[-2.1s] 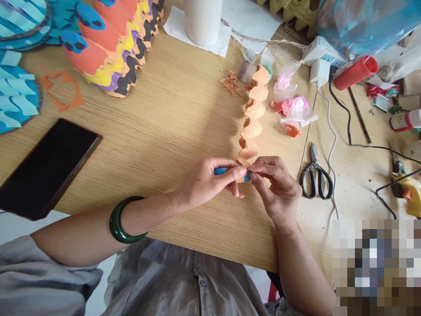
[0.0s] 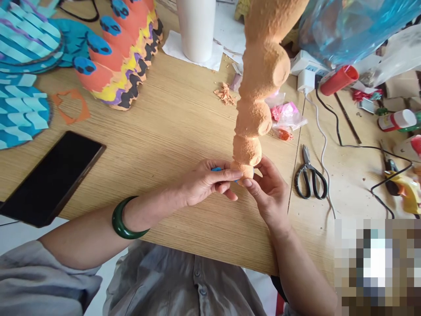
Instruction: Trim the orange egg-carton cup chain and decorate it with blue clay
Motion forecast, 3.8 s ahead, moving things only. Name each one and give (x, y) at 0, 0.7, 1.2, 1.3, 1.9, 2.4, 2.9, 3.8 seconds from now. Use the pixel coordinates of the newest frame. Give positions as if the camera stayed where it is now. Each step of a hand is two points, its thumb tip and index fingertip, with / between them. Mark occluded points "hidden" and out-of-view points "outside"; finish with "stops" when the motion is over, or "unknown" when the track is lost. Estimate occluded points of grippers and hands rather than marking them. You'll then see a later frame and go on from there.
orange egg-carton cup chain: (258, 88) (273, 90) (276, 85) (271, 85) (263, 87) (262, 85) (287, 88) (260, 111)
left hand: (246, 173)/(240, 180) (250, 181)/(246, 182) (248, 178)/(239, 182) (247, 180)/(237, 183) (242, 174)/(236, 179) (245, 174)/(235, 178) (243, 159)/(238, 179) (243, 171)/(242, 177)
right hand: (242, 180)/(250, 154) (252, 171)/(249, 155) (242, 180)/(252, 154) (241, 183)/(254, 154) (242, 180)/(252, 151) (235, 185)/(251, 155) (243, 178)/(249, 154) (250, 170)/(243, 159)

